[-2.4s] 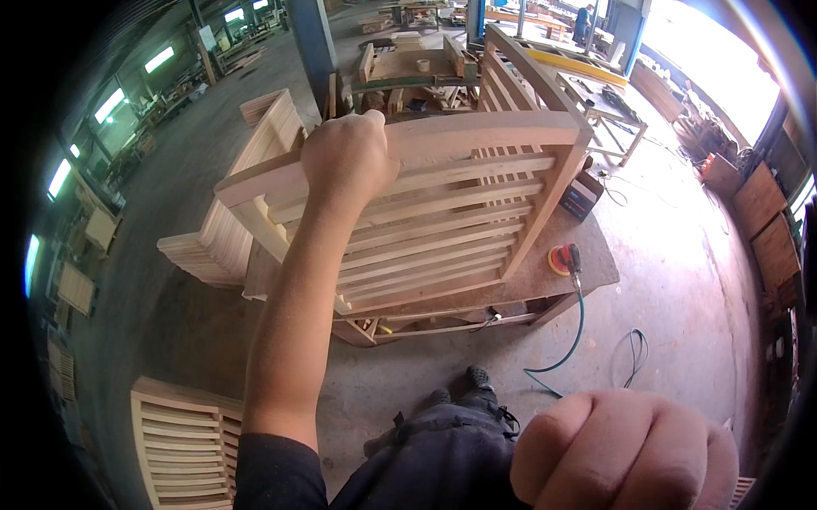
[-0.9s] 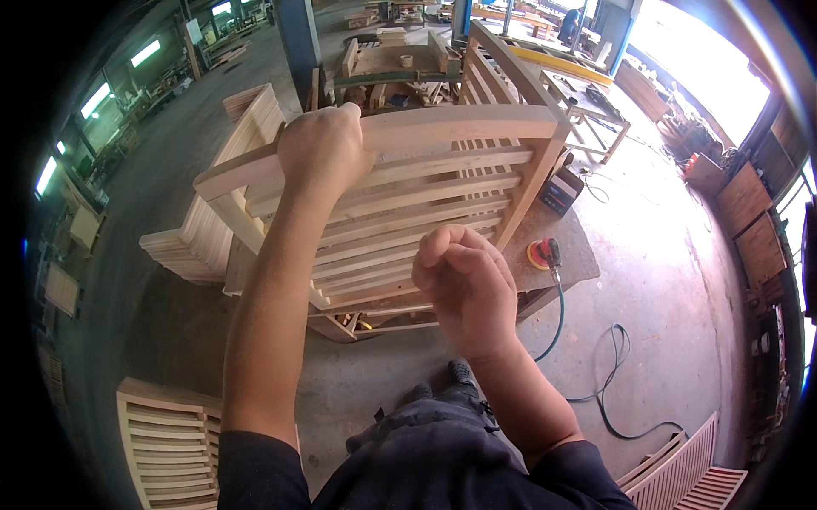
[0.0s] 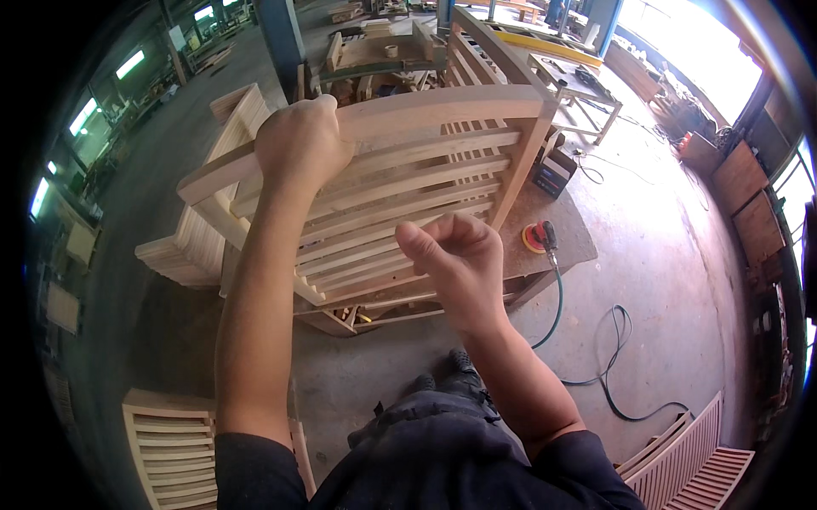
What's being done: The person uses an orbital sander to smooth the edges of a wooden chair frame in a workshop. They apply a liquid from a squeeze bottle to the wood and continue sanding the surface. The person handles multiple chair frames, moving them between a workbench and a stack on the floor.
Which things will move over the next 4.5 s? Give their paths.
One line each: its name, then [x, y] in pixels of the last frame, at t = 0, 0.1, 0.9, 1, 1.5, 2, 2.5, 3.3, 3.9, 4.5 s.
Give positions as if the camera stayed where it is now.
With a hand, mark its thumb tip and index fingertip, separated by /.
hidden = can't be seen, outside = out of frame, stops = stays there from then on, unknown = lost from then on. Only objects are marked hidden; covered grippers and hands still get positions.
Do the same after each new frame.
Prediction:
slatted wooden chair frame: [408, 185] [410, 184] [443, 162] [462, 154] [432, 168] [460, 177] [457, 233] [485, 189] [491, 178] [504, 153]
left hand: [336, 130]/[326, 126] [332, 133]/[326, 126] [321, 136]/[313, 130] [322, 137]/[316, 130] [320, 153]/[312, 144] [367, 184]/[360, 167] [303, 186]/[292, 172] [391, 282]/[384, 268] [577, 228]/[548, 173] [544, 221]/[543, 218]
right hand: [402, 227]/[413, 250] [411, 218]/[414, 248] [551, 116]/[561, 111] [544, 86]/[549, 83] [529, 92]/[511, 90] [613, 169]/[588, 136] [532, 244]/[546, 213] [527, 244]/[531, 228] [497, 269]/[496, 257] [525, 242]/[532, 225]

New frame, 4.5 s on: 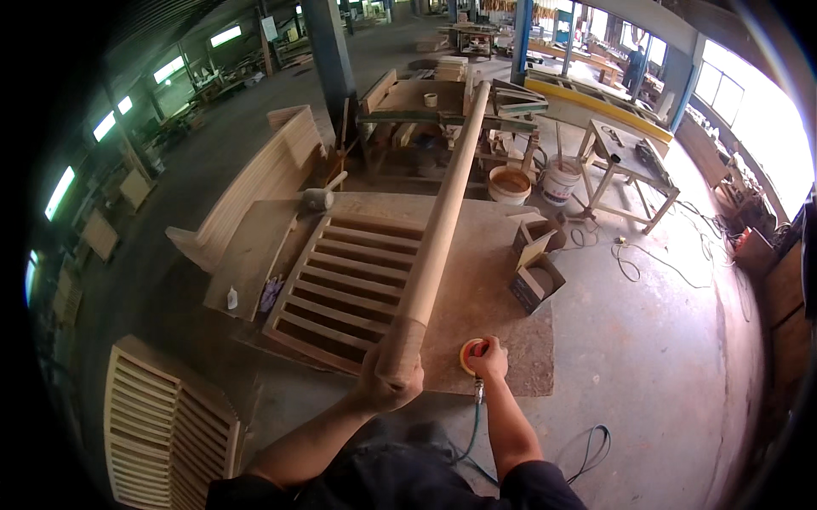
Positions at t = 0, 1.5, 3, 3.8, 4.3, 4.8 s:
slatted wooden chair frame: [396, 280] [395, 294] [387, 296] [396, 289] [404, 289] [357, 314]
red and yellow orbital sander: [476, 354] [373, 342] [370, 325] [381, 343] [452, 356] [357, 332]
left hand: [416, 369]/[416, 366] [447, 379]/[442, 361] [439, 367]/[433, 354] [422, 362]/[425, 353] [418, 357]/[422, 350] [419, 367]/[413, 370]
right hand: [470, 355]/[489, 337] [398, 327]/[404, 309] [388, 316]/[396, 272] [419, 353]/[439, 289] [452, 353]/[489, 311] [359, 323]/[357, 289]

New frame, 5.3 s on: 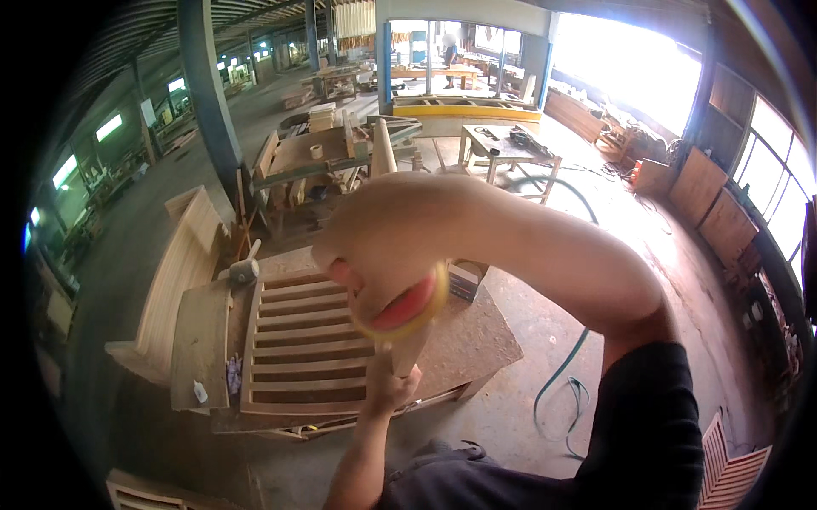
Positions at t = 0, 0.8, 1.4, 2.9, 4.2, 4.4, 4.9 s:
slatted wooden chair frame: [342, 325] [379, 291] [385, 298] [376, 304] [378, 301] [378, 300] [377, 313]
red and yellow orbital sander: [389, 293] [455, 360] [473, 362] [502, 291] [488, 234] [488, 241] [502, 296]
left hand: [409, 362]/[407, 362] [430, 320]/[391, 282] [375, 399]/[370, 382] [393, 328]/[354, 309] [397, 310]/[352, 311] [398, 307]/[347, 314] [399, 305]/[363, 296]
right hand: [381, 311]/[362, 278] [450, 368]/[460, 332] [467, 370]/[487, 319] [488, 312]/[517, 303] [459, 240]/[464, 227] [486, 245]/[492, 211] [474, 314]/[511, 303]

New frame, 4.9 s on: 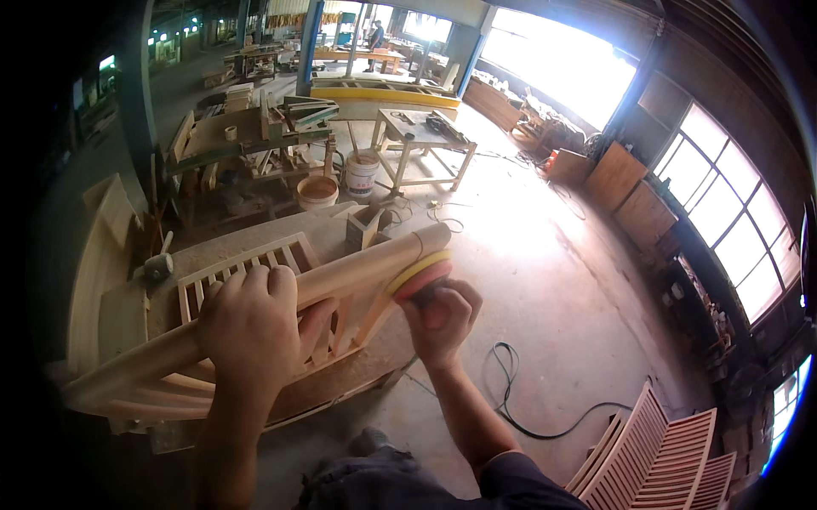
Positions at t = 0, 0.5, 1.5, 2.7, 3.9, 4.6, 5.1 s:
slatted wooden chair frame: [300, 312] [294, 312] [303, 299] [297, 307] [302, 308] [292, 324] [207, 377]
red and yellow orbital sander: [425, 283] [415, 218] [412, 221] [418, 217] [406, 246] [382, 352] [399, 319]
left hand: [322, 301]/[282, 294] [317, 303]/[271, 305] [323, 305]/[265, 312] [314, 304]/[273, 303] [314, 306]/[262, 306] [296, 312]/[254, 303] [275, 315]/[261, 311]
right hand: [397, 303]/[436, 290] [395, 231]/[401, 194] [391, 227]/[386, 202] [404, 228]/[407, 195] [409, 266]/[420, 238] [376, 361]/[385, 342] [390, 313]/[387, 294]

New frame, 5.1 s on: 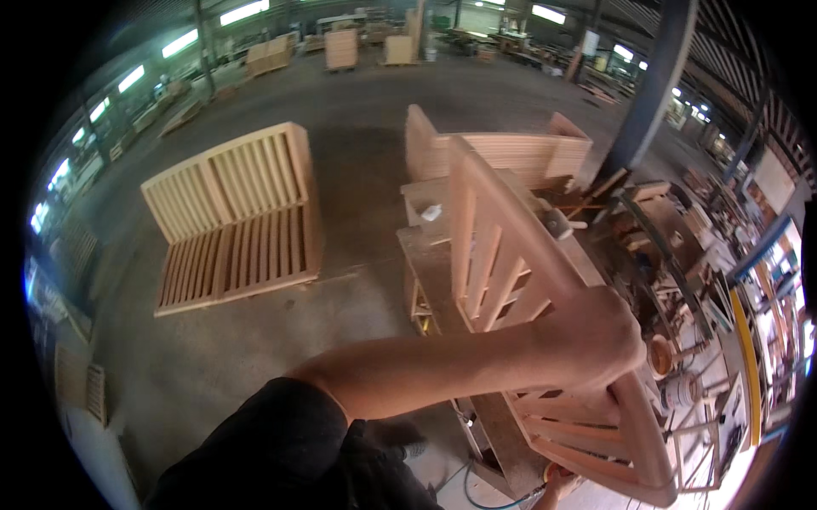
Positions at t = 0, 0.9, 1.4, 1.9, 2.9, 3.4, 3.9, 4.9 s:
slatted wooden chair frame: [530, 306] [470, 384] [478, 357] [480, 369] [327, 137] [261, 182] [262, 207] [272, 218]
left hand: [598, 367]/[601, 354] [378, 483]/[347, 403] [308, 403]/[313, 393] [304, 416]/[310, 410] [206, 299]/[221, 292] [235, 329]/[251, 317] [250, 328]/[259, 311] [268, 321]/[284, 333]
right hand: [559, 465]/[578, 460] outside [406, 491]/[422, 465] [644, 350]/[653, 337] unknown

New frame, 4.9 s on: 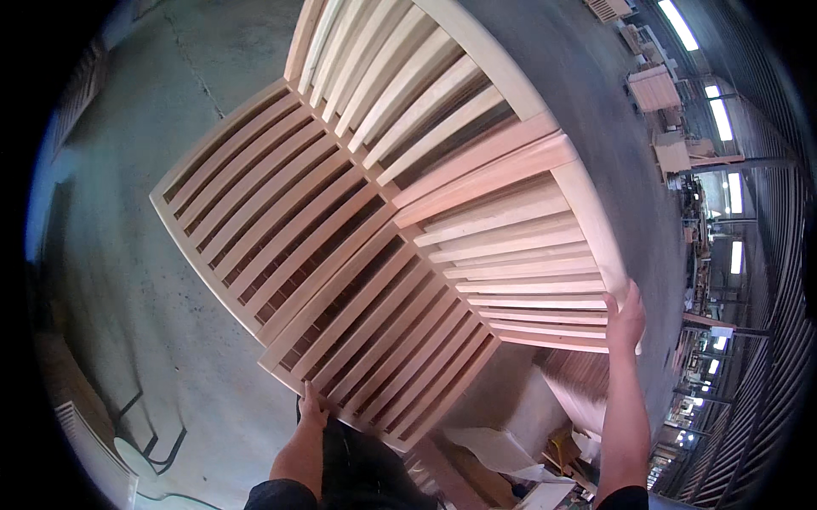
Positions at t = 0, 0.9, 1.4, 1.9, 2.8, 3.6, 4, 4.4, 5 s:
left hand: [307, 380]/[311, 388] [239, 443]/[241, 442] [156, 406]/[164, 415] [64, 284]/[69, 292] unknown
right hand: [608, 297]/[631, 280] [554, 294]/[576, 264] [236, 344]/[246, 332] [166, 180]/[177, 176] unknown

